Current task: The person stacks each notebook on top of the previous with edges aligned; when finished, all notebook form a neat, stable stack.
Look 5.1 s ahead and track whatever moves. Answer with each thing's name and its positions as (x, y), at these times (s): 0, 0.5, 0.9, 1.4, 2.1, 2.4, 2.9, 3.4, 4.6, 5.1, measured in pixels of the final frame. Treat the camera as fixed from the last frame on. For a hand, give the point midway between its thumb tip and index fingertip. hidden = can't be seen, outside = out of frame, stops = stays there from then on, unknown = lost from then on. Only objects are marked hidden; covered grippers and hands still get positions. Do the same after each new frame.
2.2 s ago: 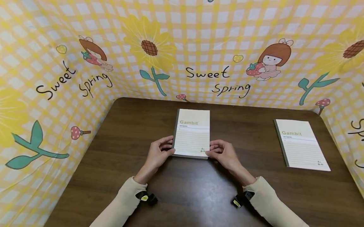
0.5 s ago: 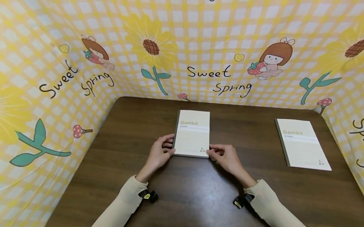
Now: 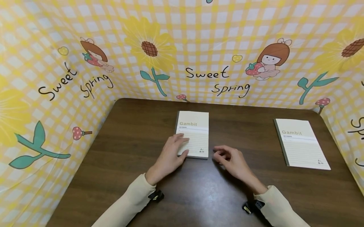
cream Gambit notebook: (300, 143) (300, 143) (300, 143) (300, 143) (300, 143) (300, 142) (297, 143) (285, 144) (245, 147) (245, 147)
left hand: (183, 145) (212, 159) (231, 163) (249, 164) (275, 168) (279, 171) (277, 171) (265, 174) (226, 179) (226, 156)
right hand: (207, 151) (231, 157) (255, 159) (286, 160) (303, 165) (301, 166) (295, 169) (283, 172) (243, 180) (255, 164)

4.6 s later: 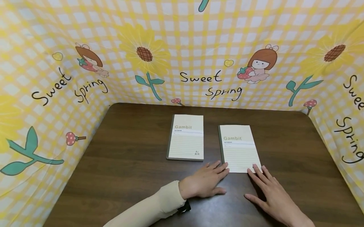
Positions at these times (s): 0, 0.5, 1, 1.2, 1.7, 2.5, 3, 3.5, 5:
cream Gambit notebook: (239, 148) (239, 148) (240, 148) (241, 149) (243, 156) (224, 146) (198, 139) (187, 134) (186, 135)
left hand: (222, 179) (221, 157) (218, 154) (217, 152) (218, 158) (198, 151) (175, 144) (166, 139) (164, 140)
right hand: (238, 180) (249, 164) (255, 158) (255, 160) (253, 166) (233, 157) (208, 148) (197, 142) (196, 145)

